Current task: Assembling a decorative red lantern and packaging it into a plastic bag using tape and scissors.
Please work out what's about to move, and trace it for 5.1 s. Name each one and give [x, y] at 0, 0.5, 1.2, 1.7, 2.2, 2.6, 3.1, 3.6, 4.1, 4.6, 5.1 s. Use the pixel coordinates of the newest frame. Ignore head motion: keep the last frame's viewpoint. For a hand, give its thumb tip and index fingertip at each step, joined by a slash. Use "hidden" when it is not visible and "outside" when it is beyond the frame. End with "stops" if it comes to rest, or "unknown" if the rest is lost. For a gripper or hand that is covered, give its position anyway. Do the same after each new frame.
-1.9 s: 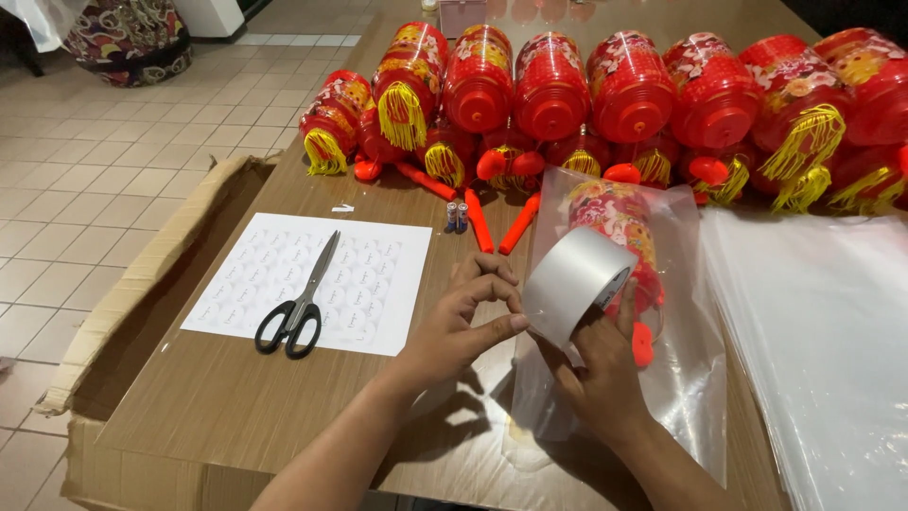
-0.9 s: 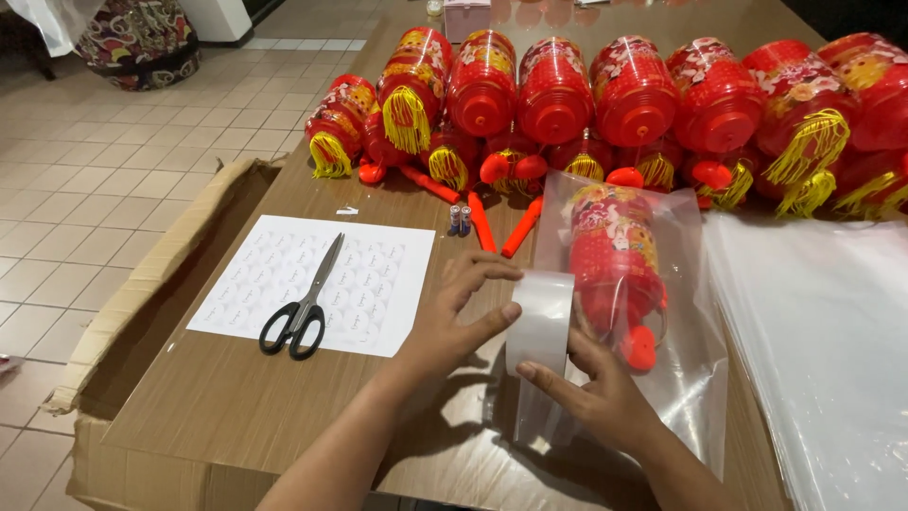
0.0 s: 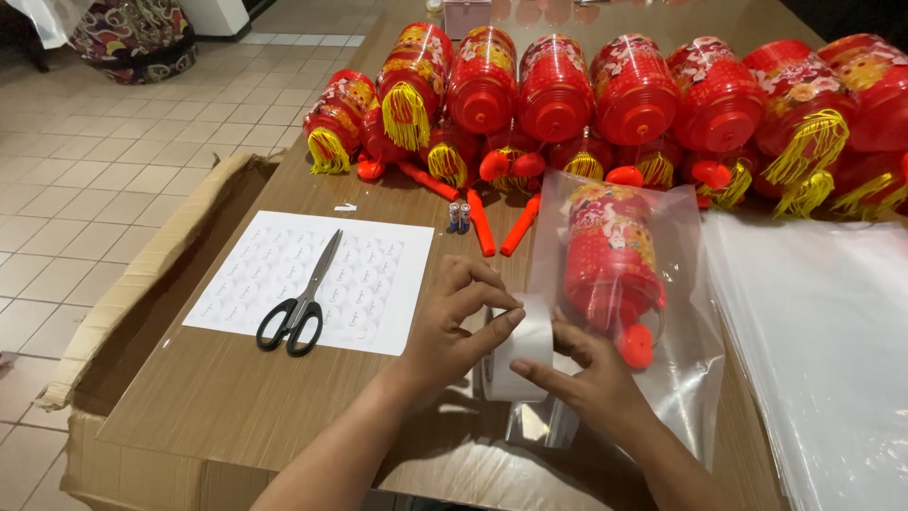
roll of clear tape: [516, 348] [506, 349] [507, 360] [495, 362] [479, 347] [476, 339] [488, 330] [497, 342] [502, 343] [492, 347] [491, 340]
black-handled scissors: [305, 299] [305, 299] [305, 299] [305, 299] [305, 299] [305, 299] [304, 296] [306, 294] [284, 280] [470, 192] [636, 300]
left hand: [520, 315]/[515, 311] [517, 310]/[510, 310] [513, 308]/[520, 304] [496, 314]/[497, 299] [487, 297]/[484, 302] [487, 290]/[483, 290] [497, 315]/[485, 279] [508, 343]/[503, 303] [511, 347]/[503, 299] [496, 349]/[499, 296] [488, 339]/[496, 279]
right hand: [516, 365]/[516, 332] [517, 354]/[513, 317] [530, 333]/[527, 330] [520, 316]/[510, 317] [508, 310]/[506, 308] [454, 285]/[472, 243] [235, 352]/[245, 345] [272, 340]/[283, 331] [258, 286]/[263, 287] [441, 293]/[467, 227] [617, 348]/[634, 292]

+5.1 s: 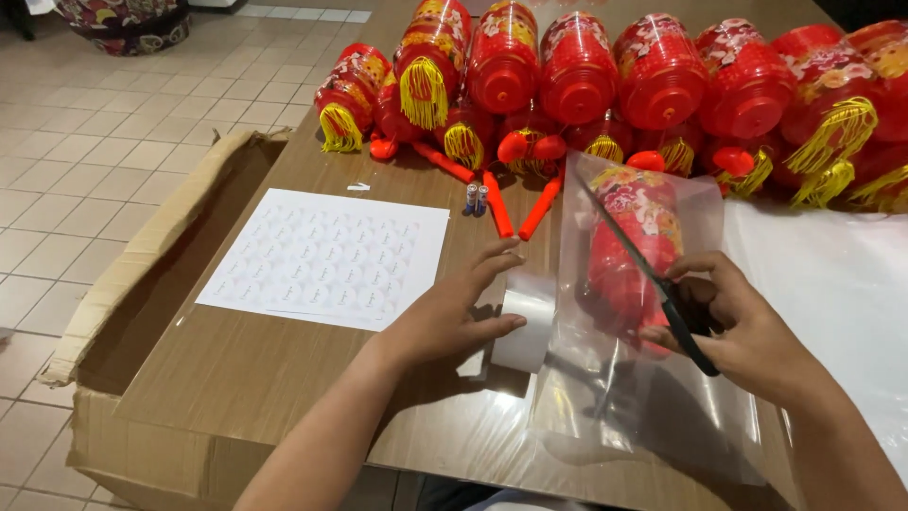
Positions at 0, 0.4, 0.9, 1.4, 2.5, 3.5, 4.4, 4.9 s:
black-handled scissors: [661, 287] [673, 317] [635, 299] [632, 294] [637, 293] stops
left hand: [522, 322]/[528, 262] [521, 325]/[527, 267] [523, 322]/[526, 273] [521, 317]/[527, 273] [521, 309]/[526, 268] [522, 303]/[526, 256] [517, 263]/[475, 204] [519, 263]/[481, 207]
right hand: [650, 334]/[667, 278] [676, 377]/[679, 321] [651, 347]/[648, 297] [653, 332]/[641, 293] [657, 339]/[647, 293] [683, 313]/[654, 287] [687, 316]/[653, 285] [667, 316]/[653, 289]

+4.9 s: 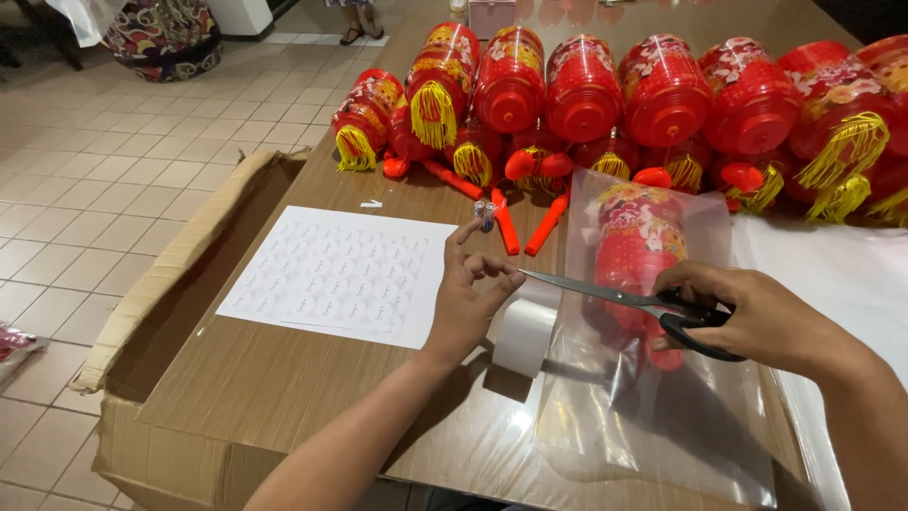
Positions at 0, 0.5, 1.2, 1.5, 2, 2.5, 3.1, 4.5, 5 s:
roll of clear tape: [525, 331] [525, 331] [525, 331] [525, 331] [525, 331] [525, 331] [525, 331] [529, 316] [530, 311]
black-handled scissors: [647, 302] [674, 299] [627, 296] [627, 298] [630, 299] [634, 299] [636, 299] [699, 309] [689, 329]
left hand: [521, 275]/[485, 221] [506, 265]/[483, 215] [483, 254]/[486, 215] [483, 257]/[486, 215] [484, 259]/[484, 216] [482, 259]/[484, 217] [486, 264]/[483, 218] [545, 332]/[482, 225] [550, 326]/[472, 241]
right hand: [671, 329]/[657, 302] [676, 349]/[683, 300] [647, 330]/[635, 292] [644, 337]/[636, 298] [650, 333]/[637, 303] [670, 326]/[645, 300] [671, 324]/[646, 302] [676, 379]/[704, 289] [670, 406]/[692, 308]

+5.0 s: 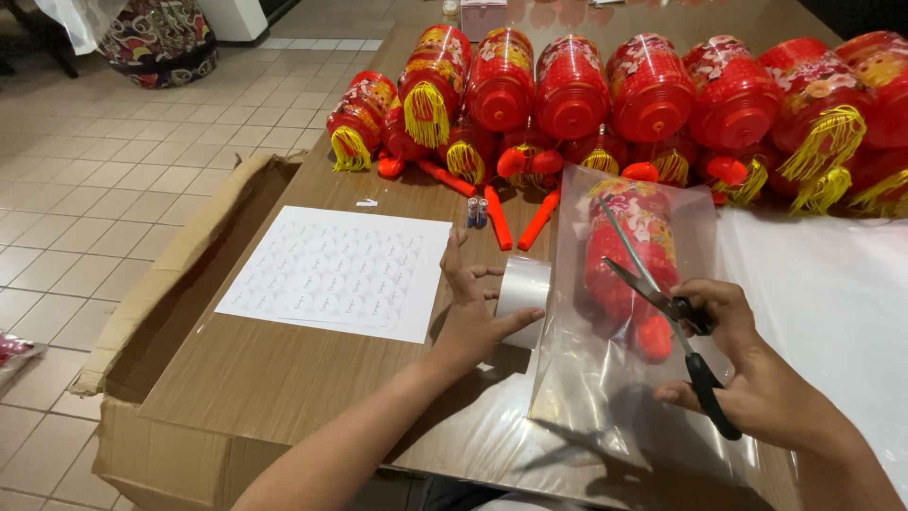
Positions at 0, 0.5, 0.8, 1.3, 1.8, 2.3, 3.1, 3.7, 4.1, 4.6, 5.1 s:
roll of clear tape: [522, 302] [460, 269] [347, 248] [362, 256] stops
black-handled scissors: [671, 312] [587, 267] [515, 264] [451, 275] [447, 289] [472, 285] stops
clear plastic bag with a red lantern inside: [636, 302] [636, 302] [636, 302] [636, 302] [636, 302] [636, 302] [652, 313] [650, 314] [657, 320] [670, 332] [648, 327]
left hand: [541, 316]/[464, 235] [460, 266]/[412, 203] [385, 250]/[390, 203] [388, 283]/[421, 237] [428, 275]/[368, 213] [539, 347]/[470, 247] [562, 345]/[572, 282] [574, 340]/[589, 299] [561, 375]/[594, 355] [589, 379]/[628, 336] [551, 305]/[528, 262]
right hand: [656, 389]/[676, 294] [567, 311]/[591, 273] [503, 297]/[523, 273] [469, 294]/[463, 270] [450, 310]/[463, 282] [572, 242]/[559, 222] [863, 383]/[865, 326] [745, 400]/[776, 328] [774, 398]/[822, 333] [791, 405]/[841, 346] [782, 398]/[827, 340]

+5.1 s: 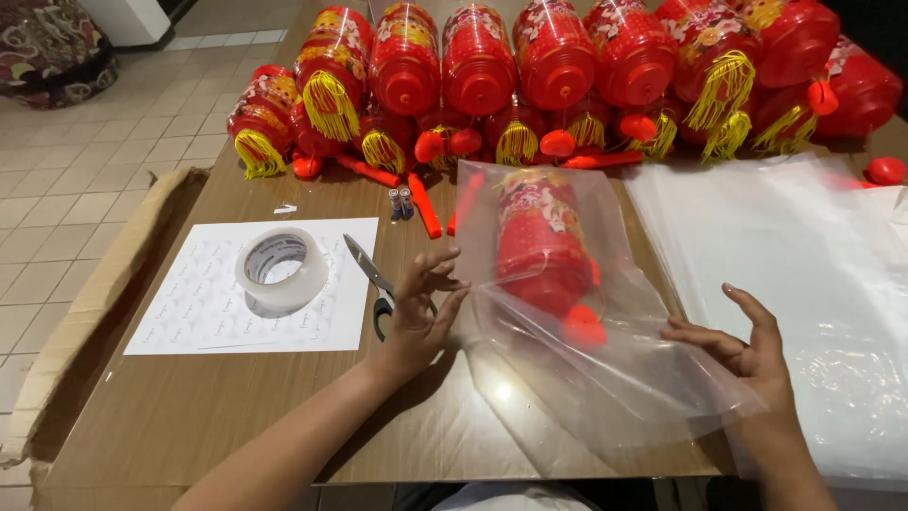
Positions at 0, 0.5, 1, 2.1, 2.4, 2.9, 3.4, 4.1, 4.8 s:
clear plastic bag with a red lantern inside: [567, 299] [544, 311] [532, 312] [532, 315] [536, 317] [509, 320] [501, 313] [517, 312] [500, 308]
left hand: [465, 295]/[424, 258] [460, 342]/[476, 312] [440, 343]/[438, 329] [437, 343]/[456, 336] [450, 365]/[470, 377] [425, 330]/[411, 316] [402, 330]/[423, 312] [410, 336]/[381, 317] [416, 318]/[376, 265]
right hand: [689, 352]/[725, 288] [675, 357]/[685, 307] [613, 458]/[654, 364] [500, 503]/[522, 441] [667, 361]/[700, 297] [603, 358]/[617, 310] [597, 358]/[618, 297] [610, 359]/[634, 288] [443, 271]/[451, 186]

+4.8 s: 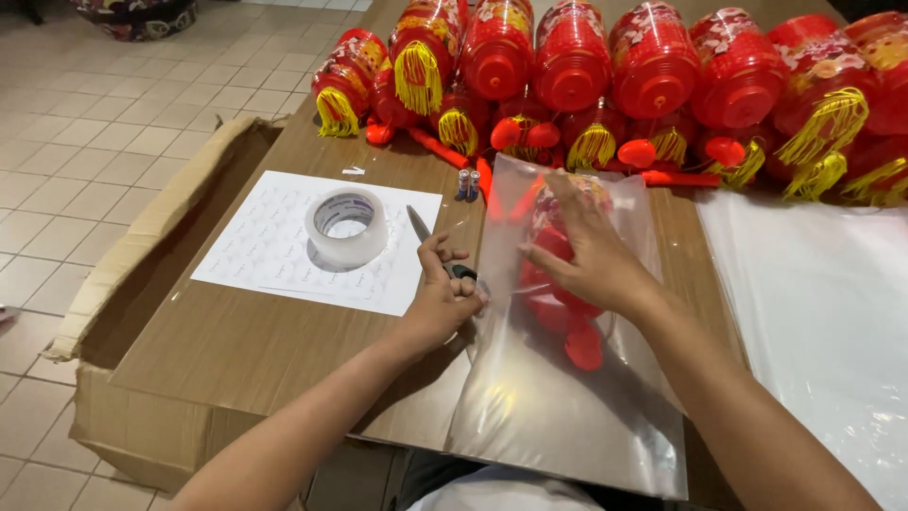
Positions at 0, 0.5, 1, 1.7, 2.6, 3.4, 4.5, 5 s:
clear plastic bag with a red lantern inside: [570, 305] [560, 289] [563, 294] [571, 293] [571, 298] [577, 300] [592, 274] [587, 268]
left hand: [480, 300]/[450, 240] [494, 307]/[435, 229] [471, 423]/[475, 382] [486, 268]/[442, 243] [462, 331]/[461, 317] [477, 310]/[475, 265] [469, 291]/[430, 251] [466, 282]/[427, 245]
right hand: [527, 258]/[551, 175] [535, 240]/[551, 159] [524, 234]/[549, 150] [662, 333]/[715, 287] [690, 374]/[713, 308] [679, 372]/[719, 310] [719, 351]/[780, 312] [697, 338]/[750, 313]

